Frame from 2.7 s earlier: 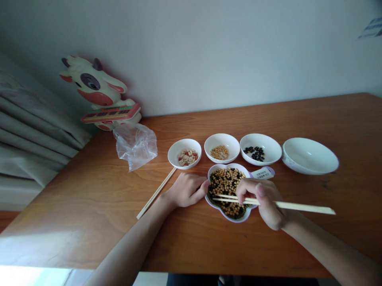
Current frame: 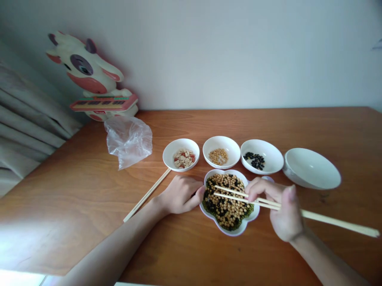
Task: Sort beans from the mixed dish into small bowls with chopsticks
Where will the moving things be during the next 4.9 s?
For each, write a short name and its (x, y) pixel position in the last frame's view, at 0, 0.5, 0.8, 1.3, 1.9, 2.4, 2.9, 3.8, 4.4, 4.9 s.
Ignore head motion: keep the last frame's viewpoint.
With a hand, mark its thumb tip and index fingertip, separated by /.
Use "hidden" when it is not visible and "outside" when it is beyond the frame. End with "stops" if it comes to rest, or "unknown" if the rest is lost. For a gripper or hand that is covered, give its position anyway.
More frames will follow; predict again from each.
pair of wooden chopsticks: (294, 211) (273, 220) (271, 217) (272, 216) (272, 216) (275, 217) (282, 217) (279, 220) (278, 220) (276, 223)
right hand: (292, 190)/(252, 206) (259, 201)/(237, 215) (259, 199)/(236, 215) (259, 195)/(237, 214) (260, 198)/(237, 217) (260, 199)/(240, 217) (267, 200)/(245, 215) (263, 207)/(244, 218) (265, 206)/(244, 220) (263, 212)/(240, 220)

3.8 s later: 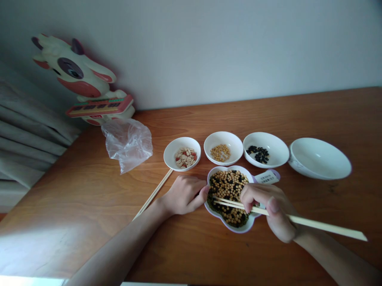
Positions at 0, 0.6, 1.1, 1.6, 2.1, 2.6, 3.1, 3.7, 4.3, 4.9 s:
pair of wooden chopsticks: (289, 218) (287, 217) (286, 220) (285, 221) (287, 208) (307, 188) (283, 209) (289, 216) stops
right hand: (271, 205)/(251, 216) (273, 204)/(251, 218) (272, 211)/(247, 218) (270, 210)/(248, 219) (279, 191)/(255, 210) (306, 164)/(267, 189) (269, 195)/(246, 208) (270, 202)/(249, 216) (272, 202)/(250, 216) (271, 198)/(250, 217)

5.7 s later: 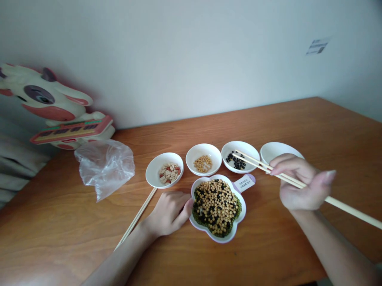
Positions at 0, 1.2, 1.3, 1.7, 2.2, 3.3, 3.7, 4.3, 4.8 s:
pair of wooden chopsticks: (307, 188) (256, 211) (256, 211) (263, 205) (256, 209) (294, 200) (258, 192) (243, 183) (246, 201)
right hand: (332, 171)/(274, 176) (239, 197)/(229, 214) (240, 196)/(229, 213) (250, 189)/(233, 209) (245, 194)/(229, 212) (296, 182)/(256, 189) (249, 174)/(236, 200) (233, 165)/(226, 200) (239, 187)/(223, 207)

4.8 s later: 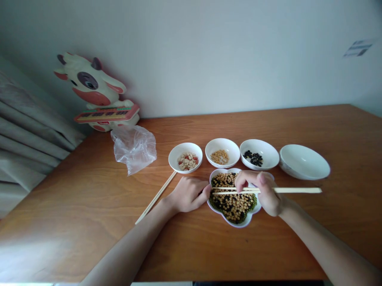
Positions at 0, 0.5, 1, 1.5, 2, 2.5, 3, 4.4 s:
right hand: (261, 177)/(240, 195) (251, 180)/(239, 198) (264, 172)/(244, 194) (255, 183)/(240, 200) (257, 181)/(240, 198) (256, 181)/(240, 199) (256, 181)/(241, 199) (257, 178)/(243, 194)

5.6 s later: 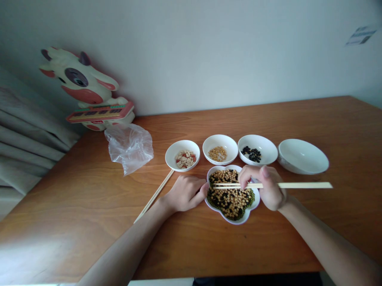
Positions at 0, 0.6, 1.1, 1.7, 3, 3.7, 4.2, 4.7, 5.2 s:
pair of wooden chopsticks: (272, 185) (326, 174) (271, 194) (288, 175) (281, 179) (281, 177) (278, 178) (278, 180) (275, 180)
right hand: (264, 170)/(244, 191) (335, 153)/(282, 161) (255, 180)/(241, 194) (273, 158)/(256, 180) (265, 164)/(253, 187) (270, 161)/(253, 184) (263, 163)/(251, 183) (266, 165)/(250, 184) (260, 167)/(248, 185)

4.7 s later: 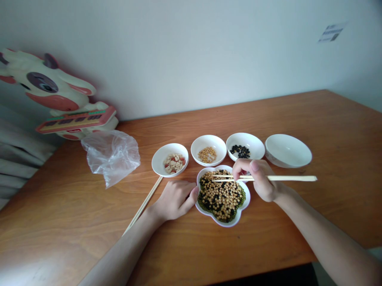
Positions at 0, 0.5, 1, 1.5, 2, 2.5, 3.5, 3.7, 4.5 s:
pair of wooden chopsticks: (264, 178) (262, 179) (263, 179) (264, 179) (261, 179) (258, 181) (257, 179) (255, 180) (251, 172)
right hand: (252, 164)/(239, 184) (246, 166)/(237, 185) (252, 165)/(238, 185) (249, 166)/(238, 185) (245, 166)/(237, 183) (232, 170)/(234, 184) (235, 166)/(234, 182) (231, 168)/(232, 181) (234, 160)/(229, 176)

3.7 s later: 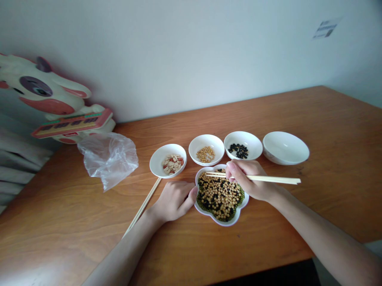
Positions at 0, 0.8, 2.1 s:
pair of wooden chopsticks: (252, 178) (248, 170) (243, 167)
right hand: (228, 167)/(230, 180) (232, 159)/(227, 175) (229, 155)/(225, 173)

